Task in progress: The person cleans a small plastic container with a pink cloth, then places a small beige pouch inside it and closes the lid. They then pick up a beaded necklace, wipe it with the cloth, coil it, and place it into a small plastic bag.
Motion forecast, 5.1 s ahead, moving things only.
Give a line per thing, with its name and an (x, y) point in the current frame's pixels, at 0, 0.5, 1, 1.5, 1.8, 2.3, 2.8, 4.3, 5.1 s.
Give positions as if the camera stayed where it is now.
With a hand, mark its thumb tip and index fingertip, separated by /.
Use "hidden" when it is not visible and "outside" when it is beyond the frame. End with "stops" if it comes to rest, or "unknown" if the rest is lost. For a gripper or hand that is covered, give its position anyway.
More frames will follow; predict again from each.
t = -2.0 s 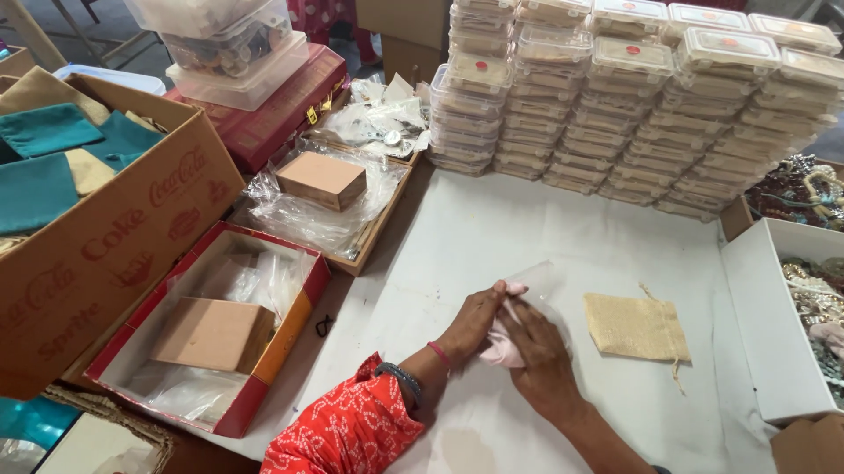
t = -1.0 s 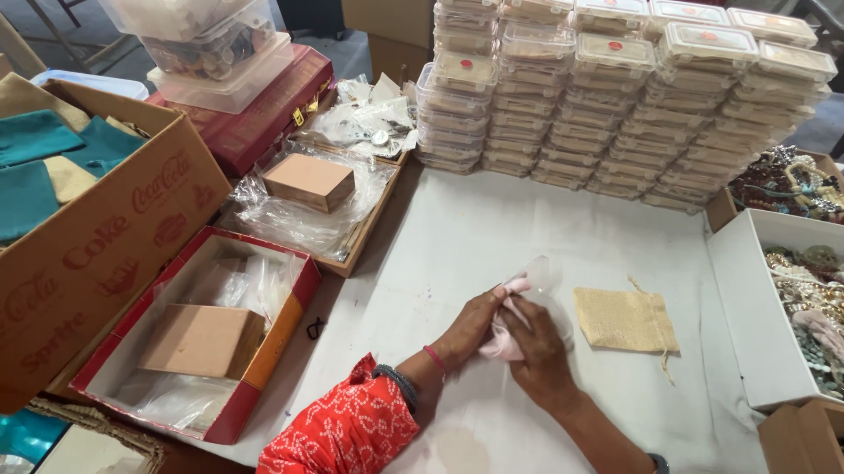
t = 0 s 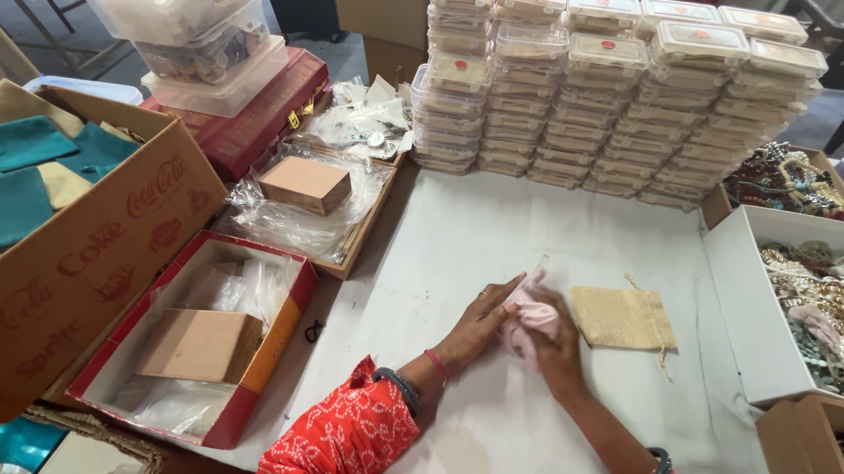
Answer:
small clear plastic container: (530, 292) (525, 284) (519, 308) (519, 317) (520, 309) (521, 295) (520, 299) (499, 272) (486, 265)
pink cloth: (530, 323) (516, 321) (529, 297) (542, 284) (557, 295) (580, 276) (566, 290) (504, 325) (549, 297)
left hand: (513, 299)/(523, 274) (499, 284)/(513, 278) (520, 337)/(500, 260) (518, 345)/(518, 264) (509, 342)/(517, 262) (500, 316)/(489, 244) (505, 322)/(504, 256) (474, 270)/(481, 262) (474, 270)/(478, 252)
right hand: (517, 331)/(522, 299) (510, 341)/(505, 309) (519, 332)/(518, 295) (532, 316)/(531, 277) (543, 299)/(553, 278) (570, 293)/(585, 273) (558, 298)/(561, 278) (498, 350)/(507, 298) (540, 313)/(550, 285)

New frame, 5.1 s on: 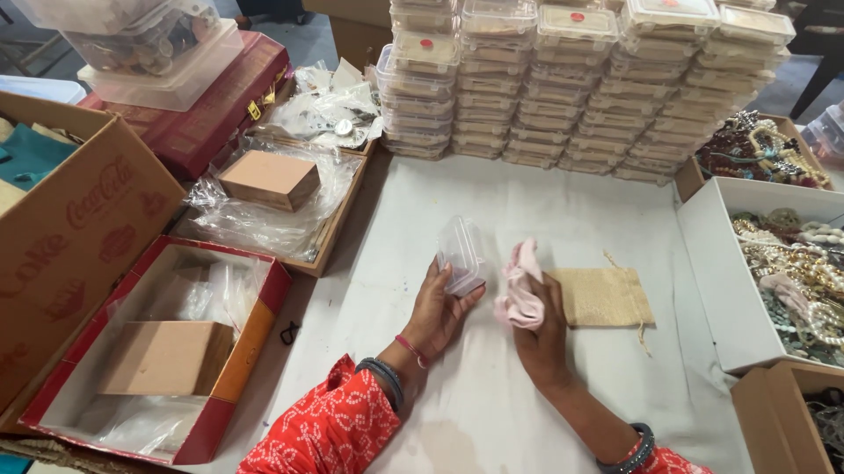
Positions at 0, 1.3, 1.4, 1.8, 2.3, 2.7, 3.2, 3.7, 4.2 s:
small clear plastic container: (462, 258) (506, 312) (506, 318) (517, 300) (529, 311) (521, 301) stops
pink cloth: (522, 290) (687, 366) stops
beige drawstring pouch: (603, 298) (603, 298) (603, 298) (603, 298) (603, 298) (604, 296) (603, 296) (581, 295) (583, 297)
left hand: (449, 264)/(453, 244) (480, 277)/(496, 289) (481, 278)/(498, 295) (503, 303)/(483, 253) (508, 336)/(510, 277) (513, 326)/(487, 258) (512, 329)/(493, 268) (504, 338)/(493, 269) (504, 341)/(492, 269)
right hand: (517, 304)/(525, 274) (547, 348)/(549, 276) (524, 356)/(520, 289) (552, 300)/(540, 293) (562, 293)/(553, 293) (645, 286)/(668, 270) (626, 294)/(650, 288) (598, 291)/(606, 277) (586, 301)/(611, 290)

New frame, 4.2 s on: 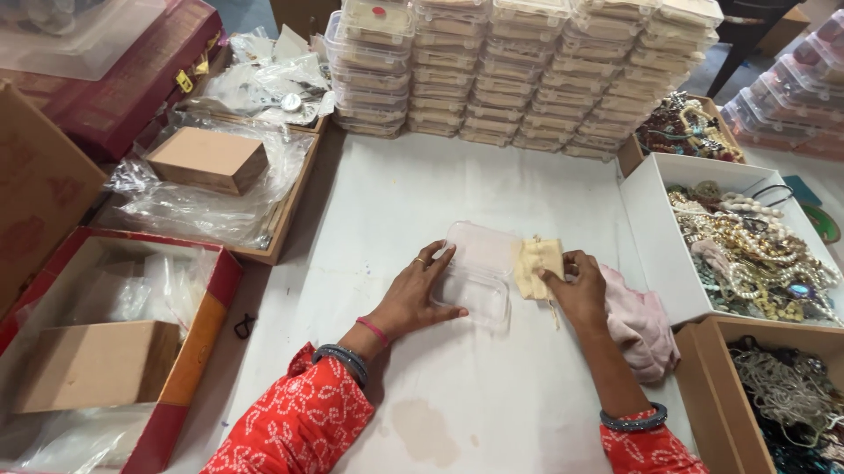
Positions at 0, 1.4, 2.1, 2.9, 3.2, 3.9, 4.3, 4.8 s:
beige drawstring pouch: (538, 267) (468, 287) (473, 289) (472, 288) (473, 286) (467, 286) (468, 285) (475, 281)
left hand: (465, 315)/(451, 245) (466, 304)/(462, 260) (460, 301)/(463, 294) (471, 314)/(474, 296) (471, 314)/(474, 294) (423, 268)/(426, 262) (439, 281)/(430, 284) (461, 305)/(465, 293)
right hand: (539, 271)/(562, 260) (479, 281)/(475, 264) (499, 294)/(496, 282) (504, 295)/(501, 290) (501, 305)/(495, 292) (489, 303)/(494, 297) (489, 303)/(494, 293) (490, 313)/(494, 301)

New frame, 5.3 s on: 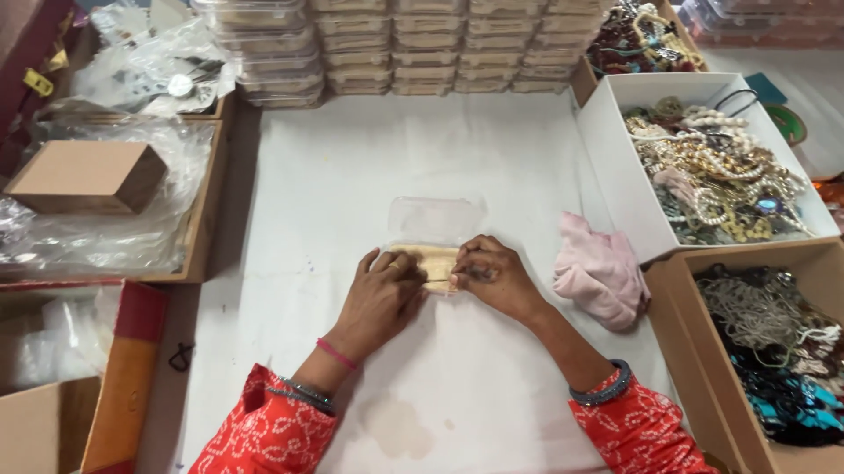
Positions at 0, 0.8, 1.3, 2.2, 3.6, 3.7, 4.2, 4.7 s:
small clear plastic container: (431, 250) (432, 250) (435, 251) (428, 272) (434, 266) (435, 267) (446, 277) (451, 284)
beige drawstring pouch: (434, 266) (437, 269) (439, 271) (428, 272) (436, 270) (436, 271) (448, 282) (451, 287)
left hand: (422, 294)/(423, 281) (423, 295)/(423, 276) (427, 294)/(422, 278) (373, 266)/(388, 253) (403, 273)/(398, 270) (403, 272)/(393, 263) (439, 310)/(426, 313) (482, 354)/(496, 322)
right hand: (453, 281)/(456, 272) (449, 285)/(449, 264) (460, 265)/(463, 245) (481, 274)/(460, 262) (469, 270)/(460, 248) (469, 269)/(461, 248) (471, 270)/(462, 247) (473, 264)/(463, 248)

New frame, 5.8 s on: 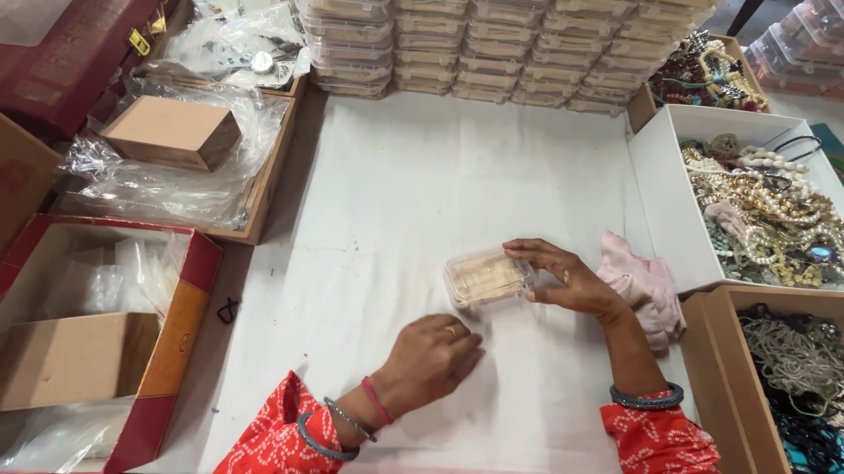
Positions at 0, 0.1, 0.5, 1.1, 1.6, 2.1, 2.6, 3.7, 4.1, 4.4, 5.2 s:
small clear plastic container: (488, 279) (488, 280) (492, 278) (491, 256) (490, 260) (498, 264) (489, 262) (485, 250) (482, 239) (471, 178) outside
beige drawstring pouch: (488, 280) (488, 280) (493, 278) (492, 256) (492, 258) (498, 264) (490, 262) (486, 250) (482, 239) (471, 178) outside
left hand: (478, 354)/(479, 340) (471, 334)/(473, 320) (475, 317)/(469, 274) (462, 287)/(469, 251) (465, 288)/(470, 252) (464, 288)/(469, 252) (461, 290)/(466, 251) (461, 286)/(461, 243) (443, 272)/(436, 215) (437, 266)/(430, 222) (449, 281)/(454, 257)
right hand: (526, 301)/(506, 255) (527, 301)/(506, 255) (521, 299)/(506, 261) (511, 284)/(506, 248) (513, 286)/(507, 251) (513, 289)/(508, 253) (519, 263)/(518, 247) (508, 272)/(511, 241) (512, 255)/(517, 230) (507, 195)/(512, 171) outside

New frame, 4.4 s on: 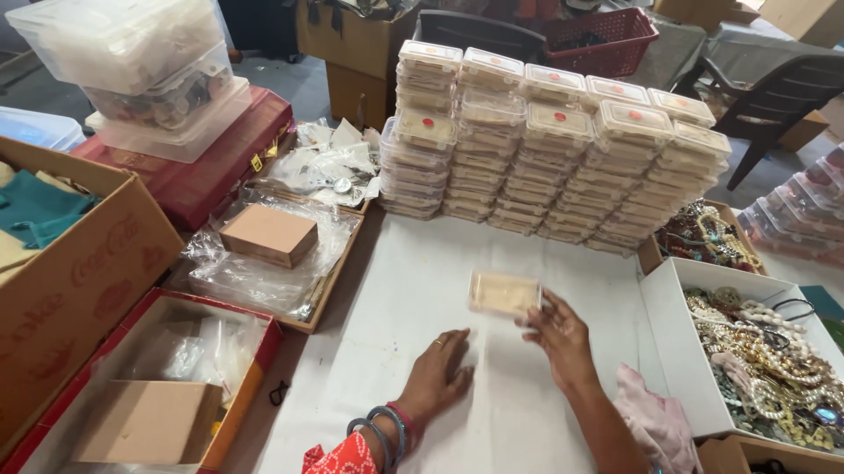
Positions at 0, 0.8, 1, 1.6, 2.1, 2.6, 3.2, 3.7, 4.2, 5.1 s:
small clear plastic container: (505, 295) (429, 111) (426, 111) (424, 109) (433, 108) (442, 106) stops
beige drawstring pouch: (505, 295) (429, 113) (426, 112) (425, 110) (436, 109) stops
left hand: (466, 369)/(463, 326) (476, 384)/(482, 362) (475, 383)/(481, 365) (473, 383)/(480, 367) (475, 385)/(482, 370) (476, 377)/(485, 359) (481, 370)/(484, 351) (483, 381)/(489, 362) (472, 387)/(477, 365) (476, 384)/(484, 363)
right hand: (534, 312)/(539, 289) (450, 116)/(464, 128) (451, 114)/(463, 127) (390, 148)/(374, 124) (397, 145)/(394, 118) (439, 316)/(426, 294) (692, 452)/(681, 424) outside/(840, 425) (757, 311)/(752, 304) outside

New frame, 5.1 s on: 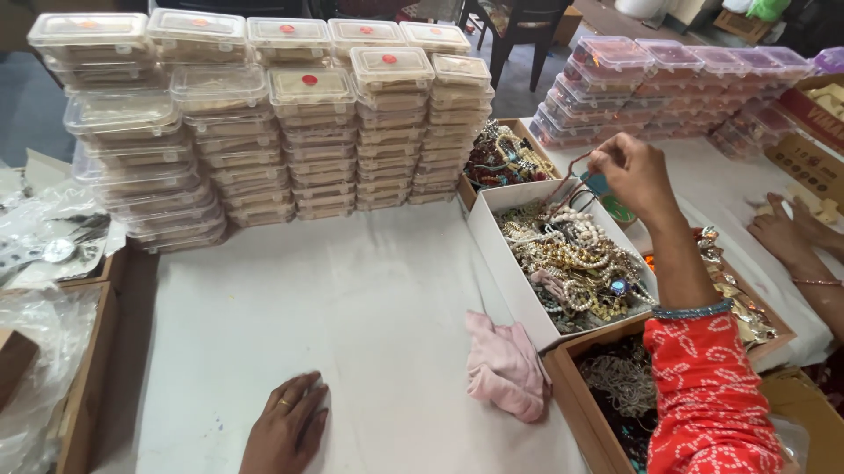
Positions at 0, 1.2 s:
pink cloth: (505, 367) (482, 357)
dark red beaded necklace: (567, 182) (350, 386)
left hand: (321, 413)/(323, 386) (293, 409)/(291, 379)
right hand: (594, 157)/(598, 159) (478, 387)/(486, 338)

